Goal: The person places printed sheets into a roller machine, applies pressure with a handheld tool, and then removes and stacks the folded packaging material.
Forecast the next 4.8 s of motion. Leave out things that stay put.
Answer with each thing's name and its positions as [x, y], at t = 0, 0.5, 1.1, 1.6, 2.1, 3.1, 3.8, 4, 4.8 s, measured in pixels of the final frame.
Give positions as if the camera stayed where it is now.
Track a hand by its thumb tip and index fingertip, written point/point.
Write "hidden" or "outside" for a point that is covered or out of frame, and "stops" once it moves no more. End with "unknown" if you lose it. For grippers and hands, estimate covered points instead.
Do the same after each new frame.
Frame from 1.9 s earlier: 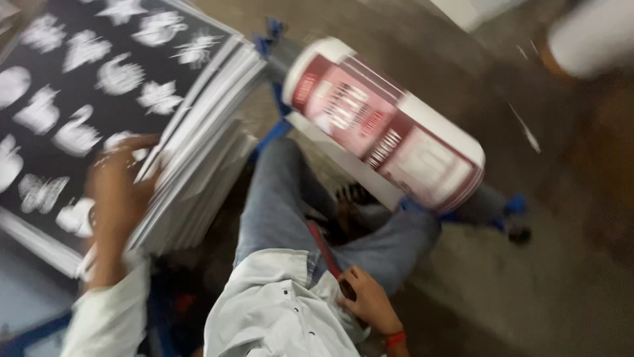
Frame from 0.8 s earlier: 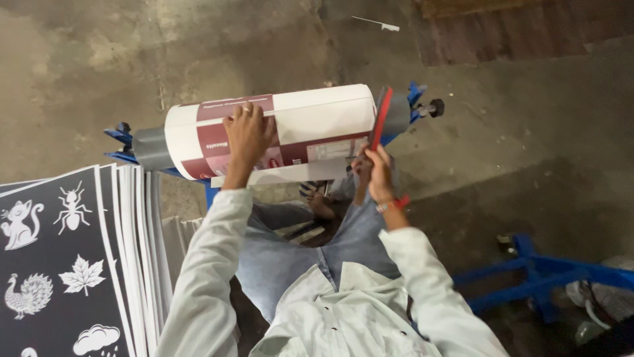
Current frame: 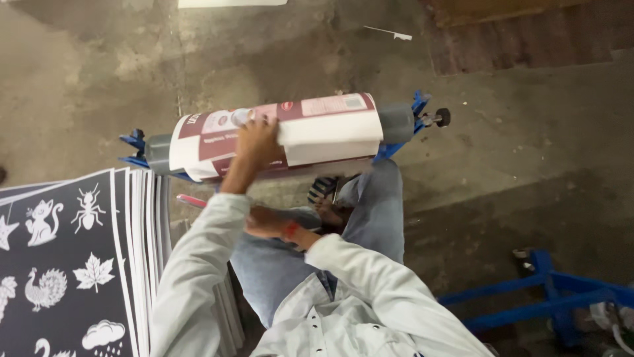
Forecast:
red-bladed knife with wooden handle: [198, 202] [365, 159] [278, 188] [347, 154] [278, 178] [278, 178] [364, 149] [349, 156] [332, 165]
left hand: [277, 139]/[271, 115] [268, 118]/[261, 105] [289, 134]/[273, 113] [265, 120]/[267, 107] [270, 127]/[269, 114] [272, 128]/[275, 113] [271, 123]/[269, 108] [274, 126]/[274, 108] [274, 129]/[274, 112]
right hand: [241, 209]/[239, 203] [363, 156]/[356, 161] [270, 177]/[272, 185] [342, 149]/[338, 156] [274, 162]/[273, 161] [273, 166]/[274, 168] [365, 143]/[359, 150] [349, 145]/[343, 151] [331, 157]/[326, 163]

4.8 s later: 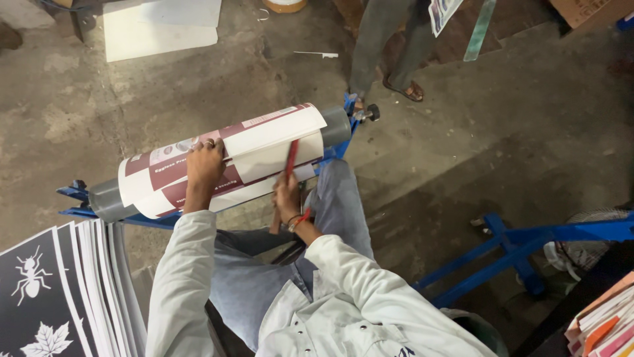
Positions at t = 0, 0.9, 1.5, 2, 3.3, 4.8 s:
red-bladed knife with wooden handle: [285, 181] [262, 179] [297, 174] [272, 188] [233, 204] [266, 195]
left hand: [221, 158]/[218, 142] [206, 151]/[206, 141] [221, 154]/[216, 136] [234, 158]/[218, 140] [219, 154]/[219, 146] [222, 163]/[220, 153]
right hand: [283, 174]/[279, 180] [262, 177]/[266, 187] [296, 160]/[292, 168] [265, 174]/[266, 183] [230, 189]/[229, 199] [263, 184]/[261, 189]

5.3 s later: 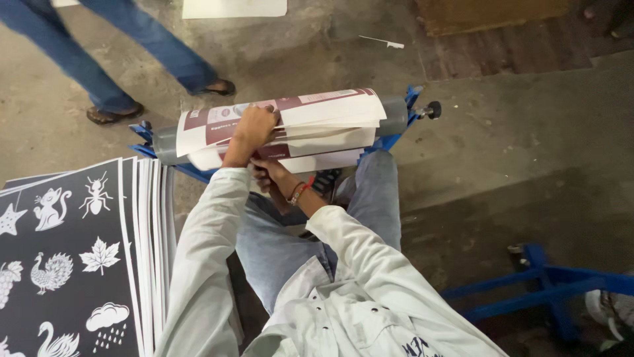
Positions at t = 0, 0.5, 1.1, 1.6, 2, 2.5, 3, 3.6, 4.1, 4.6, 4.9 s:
red-bladed knife with wooden handle: [267, 178] [340, 165] [310, 164] [361, 151] [321, 166] [364, 149] [315, 167] [354, 153] [318, 165] [360, 154] [316, 169]
left hand: [271, 129]/[271, 119] [272, 118]/[272, 112] [270, 121]/[271, 112] [269, 113]/[268, 111] [268, 120]/[268, 113] [265, 118]/[267, 114] [265, 122]/[266, 114] [264, 124]/[267, 120] [262, 120]/[264, 113] [266, 123]/[267, 120] [268, 132]/[267, 115]
right hand: [252, 159]/[261, 169] [340, 152]/[338, 161] [304, 151]/[303, 161] [364, 141]/[356, 152] [316, 149]/[315, 158] [363, 143]/[358, 150] [308, 149]/[310, 159] [348, 145]/[348, 148] [313, 150]/[316, 159] [354, 150]/[351, 154] [313, 156]/[314, 164]

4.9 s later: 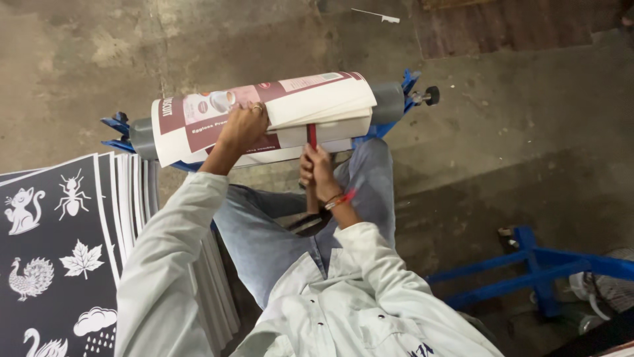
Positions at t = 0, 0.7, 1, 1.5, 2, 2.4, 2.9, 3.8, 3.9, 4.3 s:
red-bladed knife with wooden handle: [311, 162] [303, 161] [311, 157] [359, 137] [356, 149] [357, 136] [360, 139] [231, 172] [217, 176] [211, 158]
maroon and white biscuit packaging sheets: [265, 118] [265, 125] [271, 121] [272, 116] [272, 119] [263, 120] [264, 117] [282, 117] stops
left hand: [260, 124]/[258, 107] [253, 115]/[255, 112] [258, 112]/[259, 108] [272, 122]/[268, 114] [262, 117]/[263, 109] [263, 109]/[263, 106] [260, 102]/[260, 99] [275, 107]/[273, 102] [275, 107]/[274, 101] [271, 111]/[272, 104]
right hand: [308, 148]/[308, 157] [298, 155]/[297, 163] [307, 155]/[306, 160] [356, 132]/[352, 134] [353, 139]/[351, 141] [357, 130]/[352, 136] [358, 131]/[353, 139] [271, 189]/[266, 181] [250, 196]/[240, 181] [223, 178]/[206, 160]

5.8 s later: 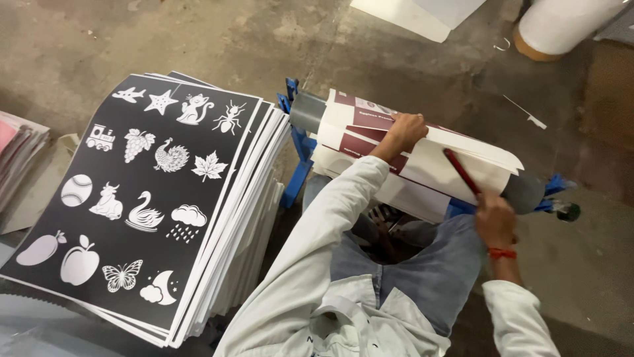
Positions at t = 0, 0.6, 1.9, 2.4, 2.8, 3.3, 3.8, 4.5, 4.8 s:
red-bladed knife with wooden handle: [477, 190] [514, 190] [498, 179] [494, 186] [501, 173] [495, 183] [500, 178] [499, 179] [495, 183]
maroon and white biscuit packaging sheets: [416, 151] [416, 152] [391, 139] [395, 136] [393, 134] [394, 135] [394, 138] stops
left hand: [410, 140]/[417, 135] [409, 140]/[416, 133] [397, 125]/[397, 122] [399, 125]/[404, 113] [399, 129]/[402, 117] [398, 130]/[403, 116] [401, 126]/[404, 116] [398, 131]/[402, 119] [398, 131]/[401, 119]
right hand: [480, 195]/[483, 198] [517, 190]/[514, 198] [501, 183]/[500, 184] [497, 189]/[496, 190] [504, 178]/[502, 181] [497, 186]/[497, 188] [502, 180]/[500, 184] [501, 182]/[499, 184] [496, 187]/[495, 188]

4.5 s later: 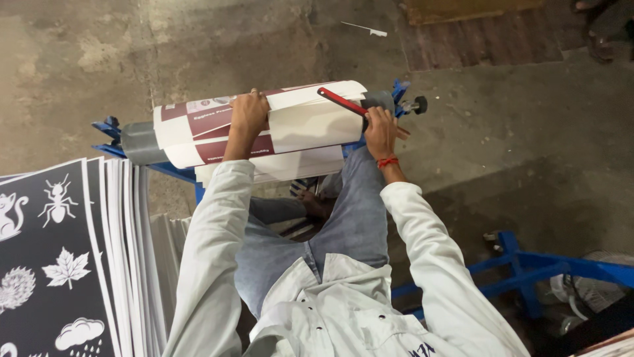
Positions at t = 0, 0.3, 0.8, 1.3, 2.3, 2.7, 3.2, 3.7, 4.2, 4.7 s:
red-bladed knife with wooden handle: [364, 112] [363, 117] [347, 155] [220, 174] [183, 146] [280, 132] [382, 143] [319, 272] [346, 272] [346, 272]
maroon and white biscuit packaging sheets: [260, 124] [258, 124] [262, 124] [277, 121] [275, 122] [270, 126] [277, 131] [271, 129] [278, 144] [299, 146]
left hand: [261, 113]/[258, 99] [260, 113]/[256, 100] [260, 109]/[260, 109] [270, 103]/[269, 99] [272, 104]/[273, 97] [268, 101]/[268, 93] [269, 107]/[271, 102] [269, 116]/[270, 114] [281, 165]/[278, 144] [295, 221]/[293, 191]
right hand: [367, 114]/[367, 116] [367, 120]/[367, 120] [356, 164]/[352, 160] [261, 183]/[258, 176] [225, 147]/[206, 142] [274, 143]/[269, 138] [391, 146]/[370, 146] [335, 271]/[333, 266] [403, 120]/[372, 132] [380, 165]/[376, 156]

